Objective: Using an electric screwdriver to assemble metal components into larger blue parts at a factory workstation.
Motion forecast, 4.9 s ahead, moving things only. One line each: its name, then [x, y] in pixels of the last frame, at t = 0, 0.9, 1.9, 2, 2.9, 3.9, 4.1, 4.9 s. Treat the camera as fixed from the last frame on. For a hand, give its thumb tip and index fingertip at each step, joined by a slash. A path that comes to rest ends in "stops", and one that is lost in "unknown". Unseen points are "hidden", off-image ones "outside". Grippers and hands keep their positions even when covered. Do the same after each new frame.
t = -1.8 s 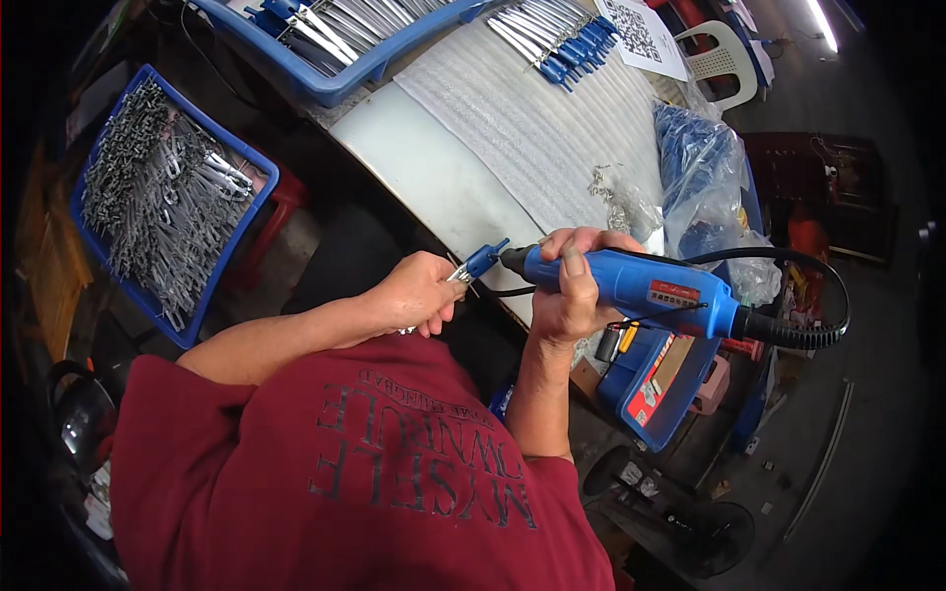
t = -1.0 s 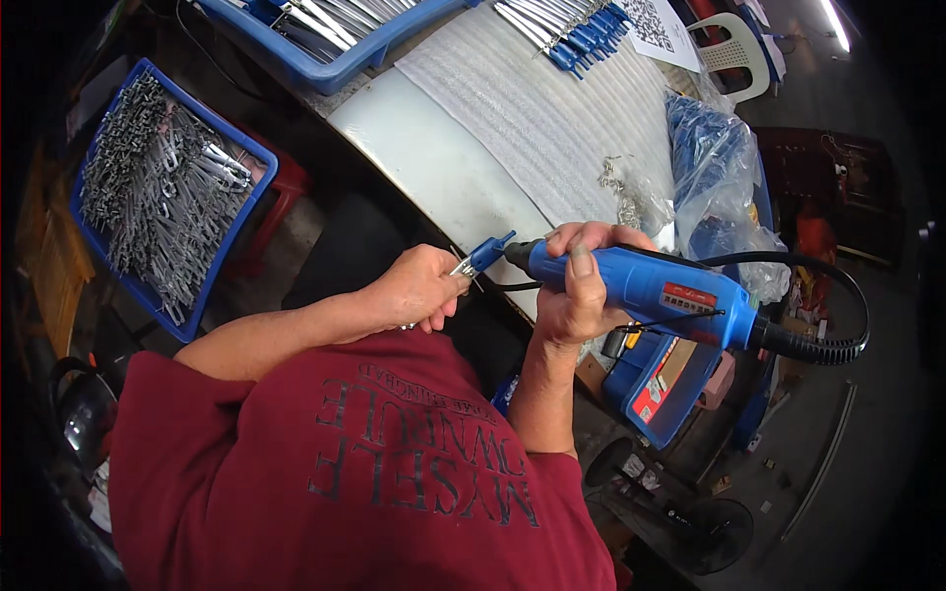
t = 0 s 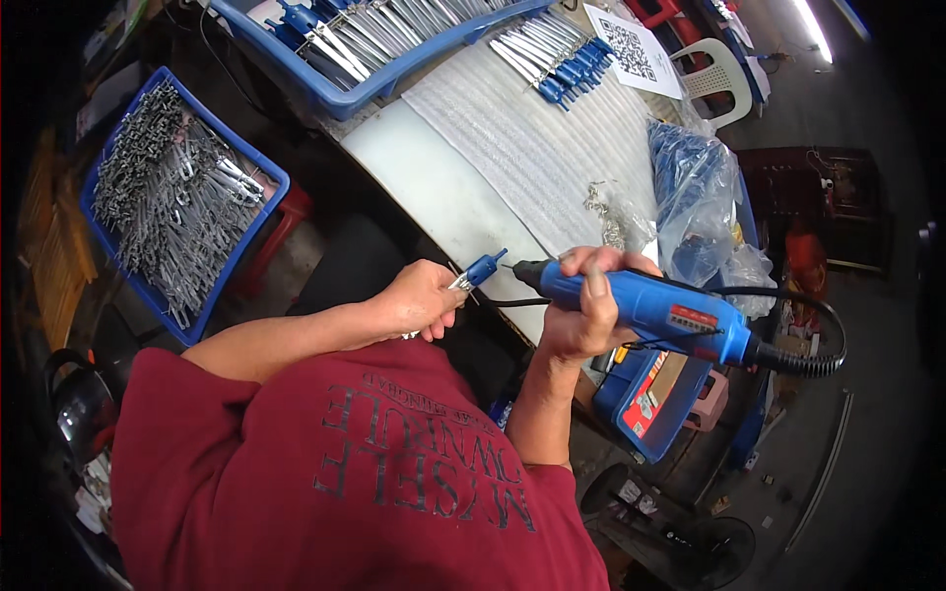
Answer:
blue electric screwdriver: [647, 303] [647, 326] [639, 314] stops
blue-headed metal lever part: [458, 284] outside outside outside hidden hidden hidden hidden
left hand: [465, 293]/[455, 313] outside outside outside outside [531, 67]/[529, 62] [534, 71]/[535, 71] [539, 62]/[543, 61]
right hand: [594, 276]/[641, 252] [616, 304]/[652, 283] [606, 295]/[645, 273] [605, 294]/[644, 273] [607, 296]/[641, 272] [607, 305]/[642, 282] stops

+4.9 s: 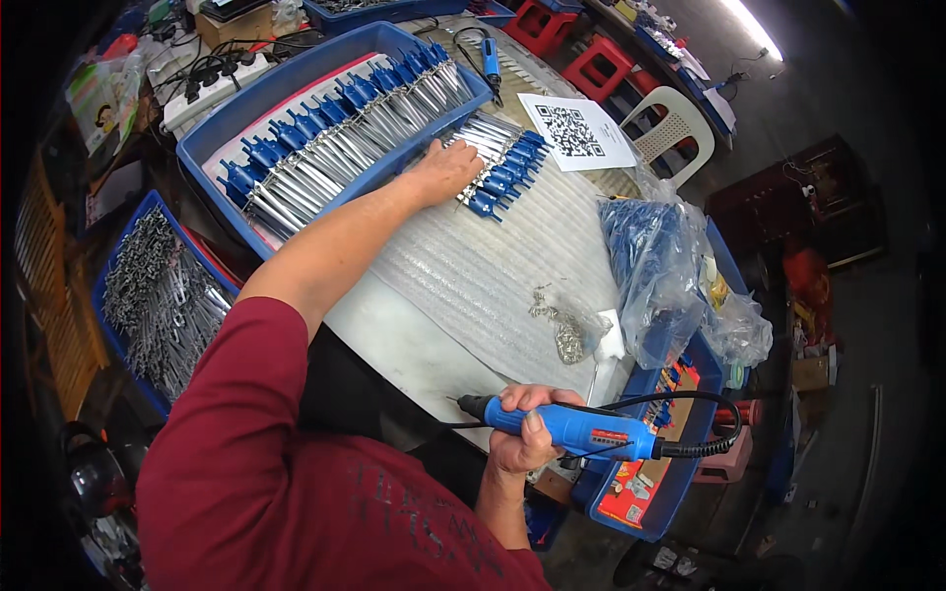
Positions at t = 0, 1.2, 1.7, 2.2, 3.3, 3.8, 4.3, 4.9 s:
blue electric screwdriver: [571, 427] [575, 430] [554, 430] [539, 426] [517, 406] [523, 410] [511, 409] [508, 396]
blue-headed metal lever part: [461, 194] [396, 394] [402, 406] [403, 406] stops
left hand: [466, 174]/[471, 172] [395, 403]/[393, 416] [403, 418]/[403, 428] [404, 418]/[399, 433] [407, 417]/[404, 431] stops
right hand: [531, 419]/[569, 390] [541, 421]/[577, 391] [514, 420]/[555, 386] [496, 418]/[534, 380] [462, 388]/[509, 361] [468, 390]/[517, 361] [450, 387]/[496, 357] [449, 379]/[495, 347]

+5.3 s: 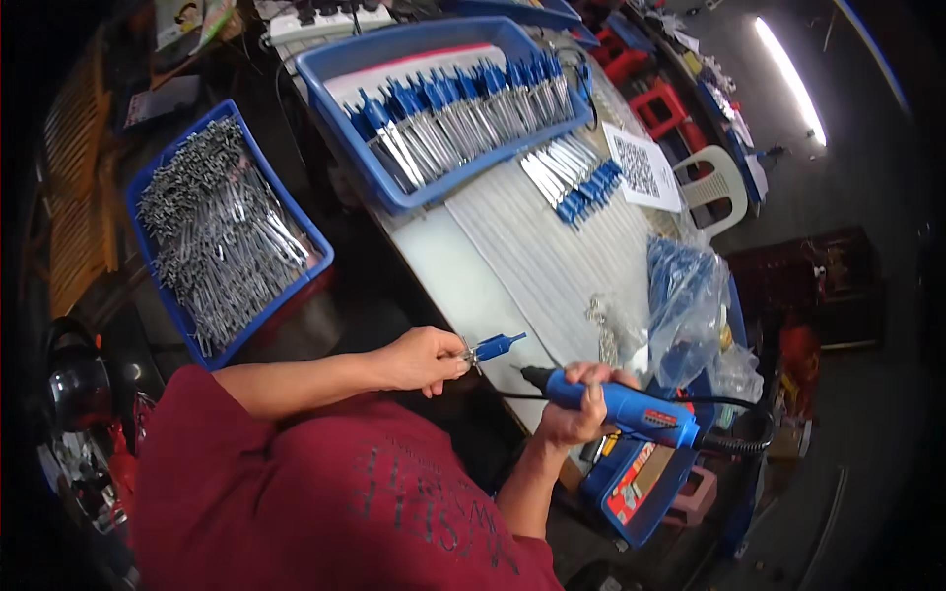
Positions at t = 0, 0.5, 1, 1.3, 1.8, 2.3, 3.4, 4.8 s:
blue-headed metal lever part: [469, 356] [473, 107] [484, 94] [478, 102] hidden hidden hidden hidden
blue-headed metal lever part: hidden hidden hidden hidden hidden hidden [544, 196] [470, 352]
left hand: [466, 364]/[459, 373] [487, 120]/[480, 120] [495, 88]/[484, 89] [478, 90]/[471, 94] [453, 76]/[456, 85] [445, 67]/[450, 75] [539, 186]/[542, 186] [471, 362]/[463, 372]

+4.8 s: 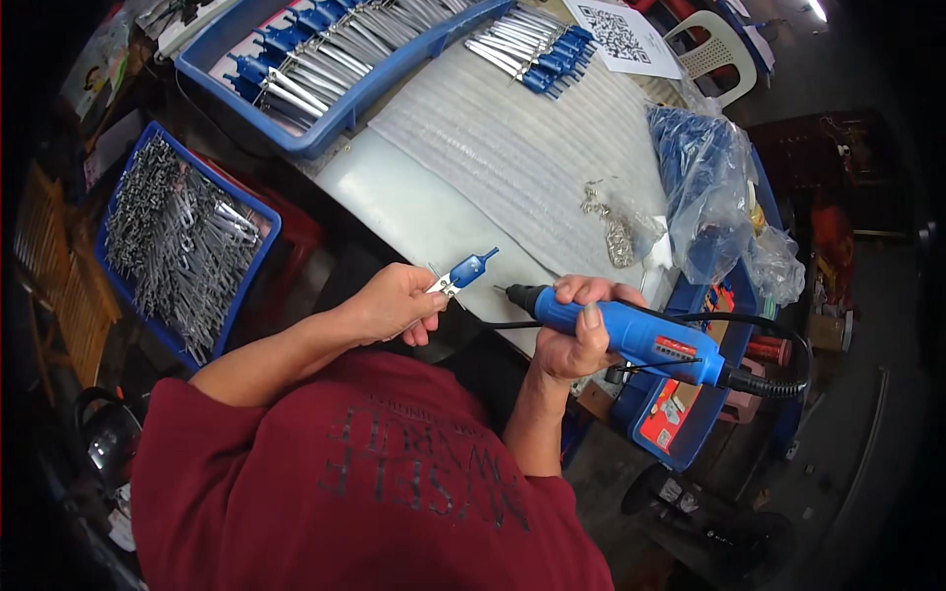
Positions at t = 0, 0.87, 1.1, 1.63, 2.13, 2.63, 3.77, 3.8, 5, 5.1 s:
blue electric screwdriver: hidden [616, 332] [614, 328] [596, 308] [589, 294] [600, 298] [581, 271] [580, 270] [627, 328] [625, 328]
blue-headed metal lever part: [442, 285] [445, 302] [445, 302] [447, 302] [449, 302] [451, 302] [449, 306] [450, 306] [289, 55] [281, 41]
left hand: [445, 297]/[439, 311] [445, 318]/[443, 332] [445, 315]/[438, 335] unknown

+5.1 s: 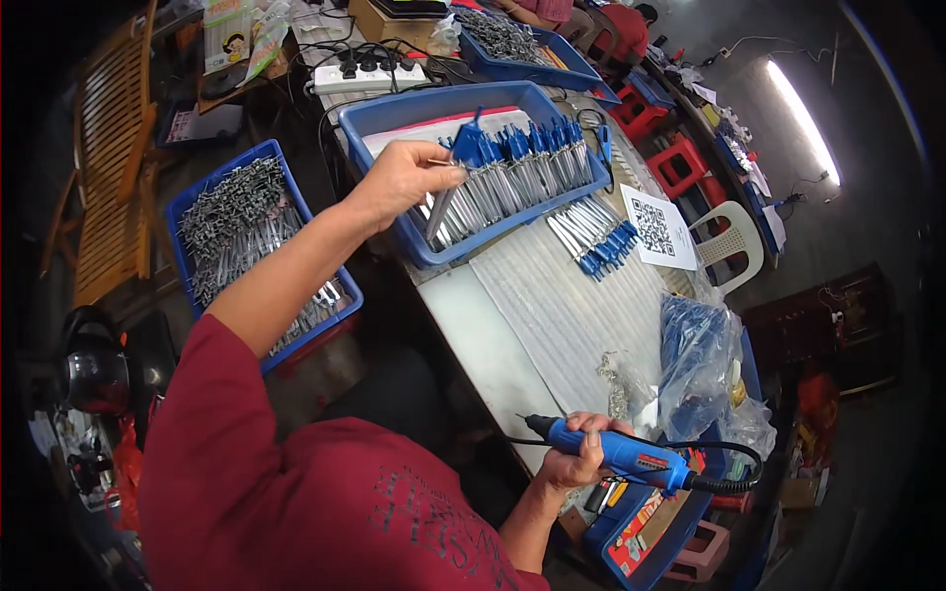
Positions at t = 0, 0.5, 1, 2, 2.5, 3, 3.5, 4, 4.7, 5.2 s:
left hand: [463, 179]/[459, 177] [447, 163]/[438, 168] [440, 172]/[429, 179] [416, 154]/[412, 158] [406, 139]/[403, 153] [403, 149]/[404, 159] [405, 148]/[406, 158] stops

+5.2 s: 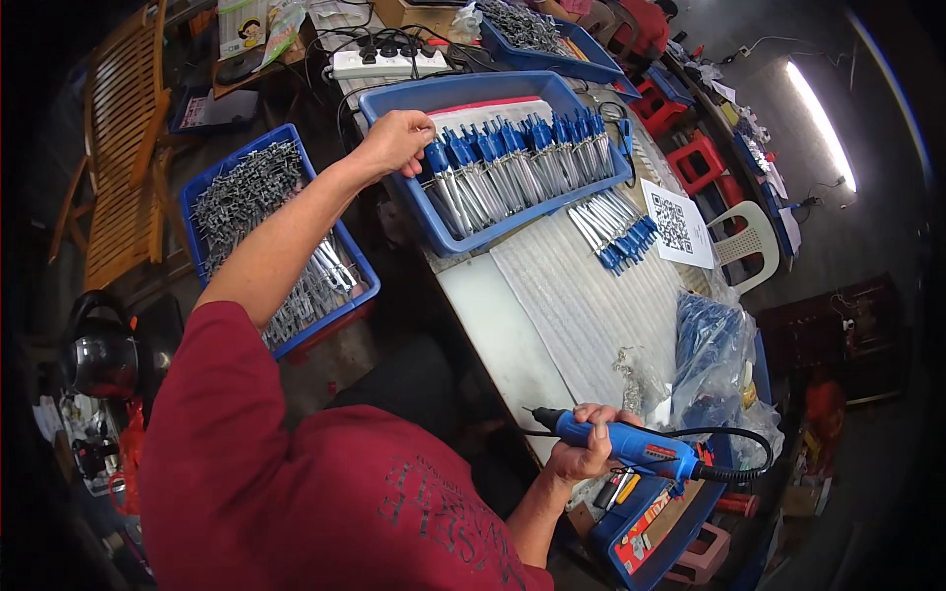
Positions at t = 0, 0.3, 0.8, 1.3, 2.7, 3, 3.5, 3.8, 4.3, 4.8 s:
blue-headed metal lever part: hidden hidden hidden hidden [587, 246] [588, 245] [589, 311] [514, 378] [497, 400] [499, 400]
left hand: [434, 134]/[434, 140] [433, 133]/[432, 141] [434, 133]/[435, 138] [431, 131]/[429, 125] [599, 231]/[600, 230] [600, 231]/[601, 230] [581, 321]/[580, 318] [515, 386]/[509, 393] [495, 410]/[489, 419] [498, 411]/[489, 421]

